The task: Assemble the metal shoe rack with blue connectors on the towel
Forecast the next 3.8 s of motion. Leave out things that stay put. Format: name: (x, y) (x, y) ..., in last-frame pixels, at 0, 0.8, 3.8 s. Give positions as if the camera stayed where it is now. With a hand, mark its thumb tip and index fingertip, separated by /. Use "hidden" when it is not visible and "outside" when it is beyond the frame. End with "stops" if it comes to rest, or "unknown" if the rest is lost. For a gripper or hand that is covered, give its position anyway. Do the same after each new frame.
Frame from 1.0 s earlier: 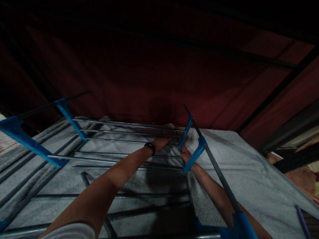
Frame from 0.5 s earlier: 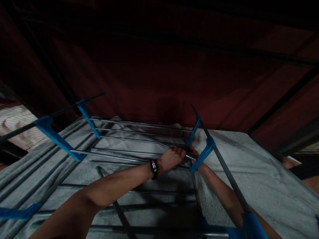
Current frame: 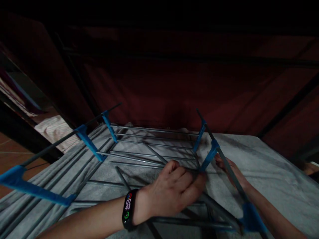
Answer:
metal shoe rack frame with blue connectors: (152, 159) (146, 156) (151, 159)
gray metal rod: (172, 167) (132, 119) (153, 123)
left hand: (193, 189)/(205, 180) (190, 127)/(193, 125) (112, 113)/(111, 114)

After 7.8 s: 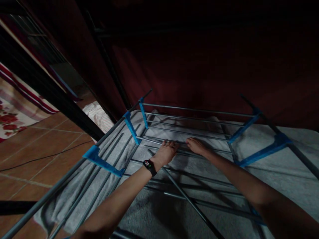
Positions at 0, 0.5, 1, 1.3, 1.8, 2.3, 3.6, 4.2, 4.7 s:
gray metal rod: (192, 202) (192, 202) (192, 202) (210, 228) (191, 199) (193, 208) (185, 180) stops
gray metal rod: (182, 149) (179, 148) (178, 148) (177, 148) (176, 147) (177, 154) (185, 152) stops
left hand: (177, 153)/(179, 148) (161, 163)/(163, 156) (145, 158)/(147, 155) (153, 166)/(162, 158) (162, 170)/(166, 168) (165, 182)/(169, 180) outside outside outside

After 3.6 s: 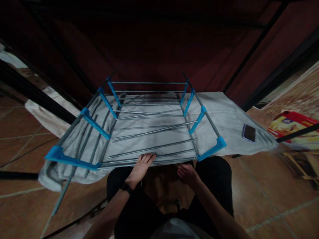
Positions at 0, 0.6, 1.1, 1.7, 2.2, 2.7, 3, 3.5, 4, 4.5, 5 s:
left hand: (146, 166)/(157, 158) (147, 165)/(155, 161) (145, 163)/(155, 158) (145, 161)/(156, 155) (148, 159)/(156, 151) (155, 159)/(156, 151) (150, 147)/(152, 139) (152, 117)/(156, 115) (168, 115)/(171, 114) (175, 115)/(178, 114) (179, 112)/(182, 109)

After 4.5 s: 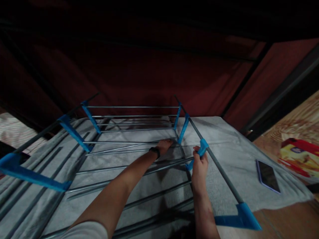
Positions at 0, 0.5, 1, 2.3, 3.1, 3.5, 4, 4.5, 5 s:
gray metal rod: (131, 151) (131, 151) (131, 151) (131, 151) (131, 151) (131, 151) (131, 151) (131, 151) (137, 151)
left hand: (169, 146)/(173, 144) (173, 143)/(178, 139) (181, 140)/(178, 140) (179, 137)/(180, 138) (179, 136)/(181, 135) (179, 136)/(180, 137) (178, 138)/(180, 137) (179, 138)/(180, 137) (174, 146)/(177, 144)
right hand: (195, 152)/(195, 148) (194, 151)/(193, 150) (194, 150)/(193, 150) (195, 150)/(193, 151) (194, 150)/(192, 152) (194, 150)/(192, 153) stops

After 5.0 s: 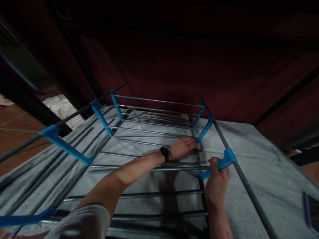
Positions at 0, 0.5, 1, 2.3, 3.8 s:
gray metal rod: (152, 143) (152, 137) (153, 137) (148, 140) (152, 136)
left hand: (191, 147)/(194, 146) (168, 140)/(171, 139) (170, 141)/(174, 139) (169, 143)/(176, 138) (168, 144)/(176, 139)

